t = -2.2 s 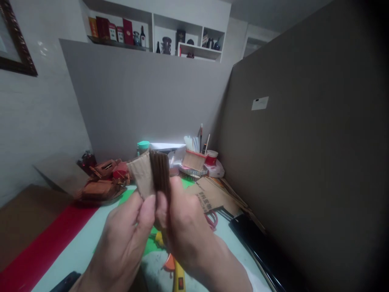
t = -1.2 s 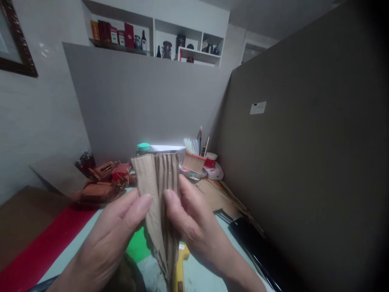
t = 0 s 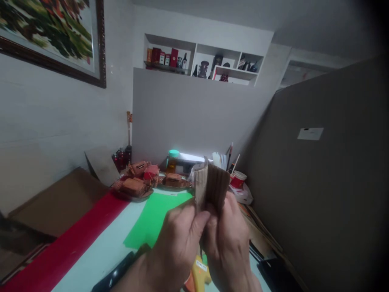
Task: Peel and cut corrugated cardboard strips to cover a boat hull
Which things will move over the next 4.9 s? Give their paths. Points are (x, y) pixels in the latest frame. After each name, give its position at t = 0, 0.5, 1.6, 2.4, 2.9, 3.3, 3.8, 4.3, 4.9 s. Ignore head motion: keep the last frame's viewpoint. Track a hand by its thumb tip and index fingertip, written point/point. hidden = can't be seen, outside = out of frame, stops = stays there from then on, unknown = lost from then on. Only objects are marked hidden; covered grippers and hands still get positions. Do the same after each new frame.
corrugated cardboard strip: (200, 193) (198, 201) (193, 204) (190, 216) (198, 221) (189, 219) (188, 217) (188, 214) (186, 222)
peeled cardboard layer: (216, 191) (216, 203) (215, 205) (218, 225) (229, 230) (224, 229) (221, 228) (214, 218) (220, 229)
left hand: (207, 209)/(213, 226) (204, 206)/(211, 220) (200, 202)/(206, 200) (198, 206)/(194, 194) unknown
right hand: (213, 210)/(204, 197) (217, 202)/(213, 218) (205, 202)/(207, 199) (214, 204)/(208, 212) (220, 205)/(210, 207) (227, 208)/(213, 207) (231, 210)/(214, 204) (204, 210)/(199, 204) (214, 208)/(208, 205)

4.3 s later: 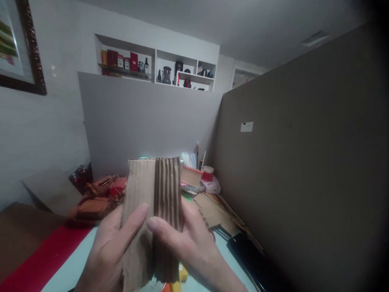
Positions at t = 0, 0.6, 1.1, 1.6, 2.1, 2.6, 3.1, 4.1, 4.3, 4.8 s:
corrugated cardboard strip: (139, 223) (138, 232) (137, 230) (133, 234) (133, 232) (129, 238) (130, 237) (134, 240) (133, 245) (133, 252)
peeled cardboard layer: (167, 219) (173, 228) (174, 230) (176, 231) (166, 229) (175, 235) (176, 237) (221, 209) (228, 230) hidden
left hand: (156, 209)/(152, 190) (156, 214)/(143, 192) (153, 225)/(145, 197) (144, 214)/(147, 197) (155, 203)/(151, 189) (148, 221)/(139, 191) (145, 219)/(150, 191) (155, 204)/(155, 195) (158, 211)/(161, 210) (158, 237)/(153, 243)
right hand: (153, 215)/(151, 210) (161, 210)/(160, 208) (163, 219)/(159, 215) (169, 213)/(163, 210) (151, 237)/(150, 217) (161, 237)/(153, 205) (168, 229)/(156, 194) (210, 198)/(212, 195) (208, 199)/(211, 203) (161, 200)/(168, 228)

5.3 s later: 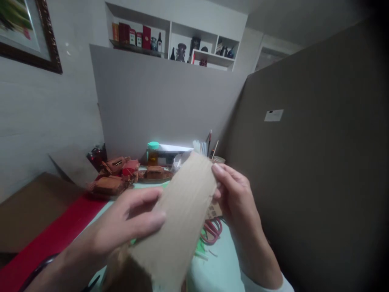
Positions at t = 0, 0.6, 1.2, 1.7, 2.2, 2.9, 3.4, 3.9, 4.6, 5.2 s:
corrugated cardboard strip: (178, 217) (182, 190) (173, 172) (185, 190) (185, 222) (164, 216) stops
left hand: (173, 210)/(170, 216) (167, 189)/(156, 206) (134, 170)/(150, 172) (162, 192)/(149, 208) (155, 185)/(157, 207) (163, 186)/(157, 210) (162, 189)/(158, 212) (166, 192)/(161, 217) stops
right hand: (212, 164)/(214, 178) (210, 165)/(212, 161) (203, 172)/(203, 155) (199, 183)/(199, 166) (174, 200)/(169, 193) (165, 213)/(166, 215) (169, 208)/(166, 217) (168, 211)/(169, 222) (172, 211)/(176, 229) (172, 207)/(174, 219)

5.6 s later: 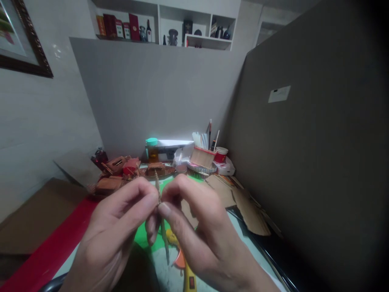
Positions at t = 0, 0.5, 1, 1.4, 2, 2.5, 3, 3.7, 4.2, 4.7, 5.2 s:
corrugated cardboard strip: (162, 217) (161, 217) (160, 209) (160, 207) (161, 244) (162, 275) (161, 277) (161, 276) outside (142, 218) (166, 212)
left hand: (158, 191)/(156, 219) (159, 193)/(155, 221) (156, 191)/(157, 216) (156, 194)/(157, 216) (166, 191)/(162, 217) (151, 175)/(153, 188) (135, 177)/(140, 192) (107, 181)/(106, 200) (101, 178)/(99, 198) (118, 164)/(117, 168) (156, 181)/(162, 156)
right hand: (163, 207)/(167, 221) (166, 205)/(172, 219) (166, 206)/(164, 217) (166, 203)/(165, 216) (168, 208)/(173, 219) (175, 186)/(175, 188) (158, 244)/(169, 221) (151, 242)/(166, 218) (143, 262)/(150, 242) (176, 173)/(167, 169) (182, 173)/(179, 190)

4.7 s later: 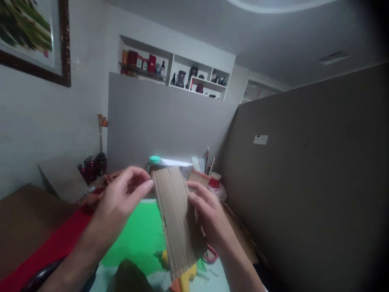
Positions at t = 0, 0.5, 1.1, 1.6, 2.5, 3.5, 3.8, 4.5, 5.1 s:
corrugated cardboard strip: (178, 221) (195, 217) (191, 216) (181, 215) (174, 215) (175, 213) (176, 212) (180, 210) (180, 211)
left hand: (155, 181)/(150, 183) (180, 196)/(182, 178) (182, 198)/(182, 183) (174, 201)/(179, 182) (174, 193)/(175, 179) (171, 191)/(173, 179) (170, 188)/(162, 178) (177, 208)/(174, 223) (184, 206)/(176, 223)
right hand: (190, 192)/(180, 188) (201, 192)/(195, 205) (196, 194)/(199, 209) (189, 200)/(196, 215) (180, 202)/(180, 215) (185, 209)/(181, 220) (183, 204)/(187, 222) (177, 214)/(184, 227) (180, 214)/(188, 224)

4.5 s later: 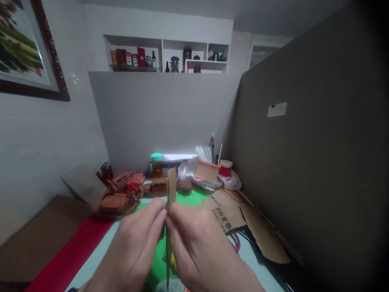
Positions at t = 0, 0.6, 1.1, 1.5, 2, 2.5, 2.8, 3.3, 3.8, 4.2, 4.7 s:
corrugated cardboard strip: (170, 219) (168, 222) (164, 224) (170, 228) (170, 229) (169, 231) (168, 230) (169, 226) (168, 230) (170, 233) (169, 220)
left hand: (165, 216)/(161, 239) (171, 215)/(160, 242) (163, 215)/(164, 239) (164, 212)/(160, 237) (162, 212)/(159, 240) (164, 211)/(164, 237) (164, 209)/(160, 238) (178, 223)/(160, 232) (177, 234)/(159, 247) (173, 230)/(159, 249) (166, 219)/(163, 236)
right hand: (167, 224)/(177, 241) (171, 224)/(180, 237) (169, 222)/(187, 244) (170, 225)/(185, 244) (169, 223)/(179, 245) (169, 225)/(182, 244) (169, 227)/(184, 246) (171, 219)/(187, 250) (172, 221)/(183, 263) (173, 241)/(192, 263) (167, 238)/(186, 257)

